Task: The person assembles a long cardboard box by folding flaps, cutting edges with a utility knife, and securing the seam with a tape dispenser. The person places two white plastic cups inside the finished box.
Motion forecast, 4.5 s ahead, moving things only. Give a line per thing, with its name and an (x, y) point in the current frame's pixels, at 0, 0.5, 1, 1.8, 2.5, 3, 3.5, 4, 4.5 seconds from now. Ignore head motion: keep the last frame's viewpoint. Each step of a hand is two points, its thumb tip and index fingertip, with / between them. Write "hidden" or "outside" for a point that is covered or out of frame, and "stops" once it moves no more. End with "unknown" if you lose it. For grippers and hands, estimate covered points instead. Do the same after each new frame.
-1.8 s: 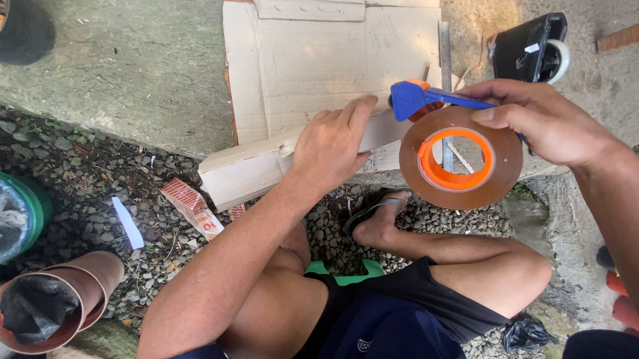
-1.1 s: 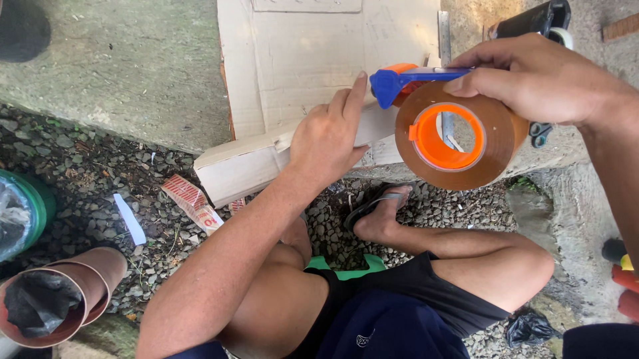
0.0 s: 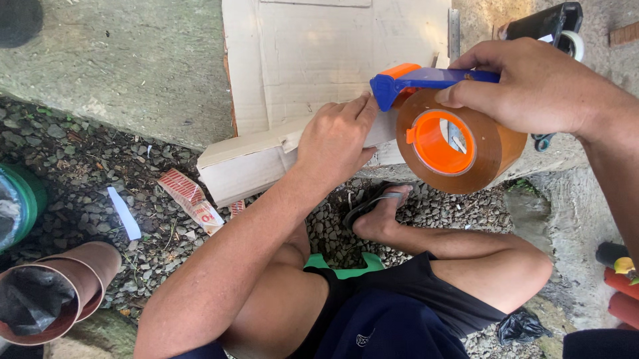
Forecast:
long folded cardboard box: (313, 146) (313, 145) (312, 142) (315, 141) (320, 137) (322, 133) (321, 132) (321, 137) (320, 131)
blue and orange tape dispenser with brown tape: (447, 122) (442, 128) (427, 134) (416, 192) (398, 191) (402, 195) (405, 176) (405, 206) (497, 70)
left hand: (367, 153)/(371, 97) (370, 153)/(371, 103) (366, 149)/(366, 105) (362, 146)/(366, 99) (359, 143)/(367, 98) stops
right hand: (452, 100)/(467, 72) (451, 114)/(463, 79) (434, 136)/(460, 92) (418, 225)/(448, 162) (401, 219)/(428, 164) (399, 225)/(432, 167) (415, 186)/(421, 137) (388, 189)/(377, 167) (488, 112)/(532, 49)

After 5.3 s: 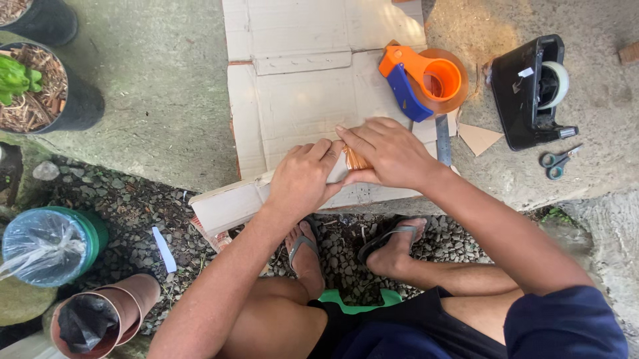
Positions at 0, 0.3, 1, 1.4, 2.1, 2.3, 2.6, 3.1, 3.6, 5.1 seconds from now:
long folded cardboard box: (308, 179) (308, 180) (308, 182) (309, 181) (311, 181) (296, 188) (312, 219) (361, 237) (382, 241) (391, 258)
left hand: (342, 183)/(338, 141) (336, 187)/(336, 143) (327, 187)/(335, 141) (332, 186)/(329, 142) (344, 250)/(333, 217) (342, 268)/(302, 235) (382, 279)/(311, 226) (392, 322)/(368, 247) (357, 326)/(387, 267) (380, 317)/(374, 228)
right hand: (349, 181)/(343, 125) (350, 187)/(341, 130) (358, 184)/(346, 139) (349, 177)/(332, 141) (359, 197)/(364, 154) (364, 229)/(384, 185) (386, 304)/(409, 255) (427, 349)/(433, 318) (440, 307)/(425, 263) (425, 257)/(400, 256)

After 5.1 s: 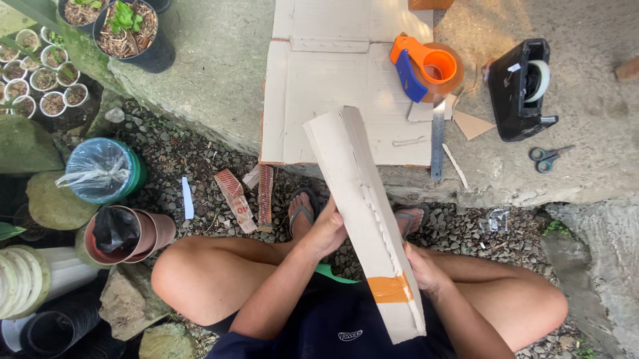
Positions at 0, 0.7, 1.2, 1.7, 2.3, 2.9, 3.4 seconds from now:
long folded cardboard box: (367, 219) (359, 197) (346, 178) (374, 88) (366, 96) (338, 117) (330, 167)
left hand: (335, 219)/(353, 177) (380, 240)/(315, 182) (390, 226)/(304, 185) (381, 146)/(305, 96) (358, 132)/(336, 101) (306, 101)/(318, 89) (296, 178)/(307, 156)
right hand: (406, 242)/(383, 243) (395, 226)/(407, 185) (374, 223)/(417, 178) (412, 122)/(433, 83) (415, 120)/(424, 82) (360, 88)/(392, 21) (373, 211)/(381, 154)

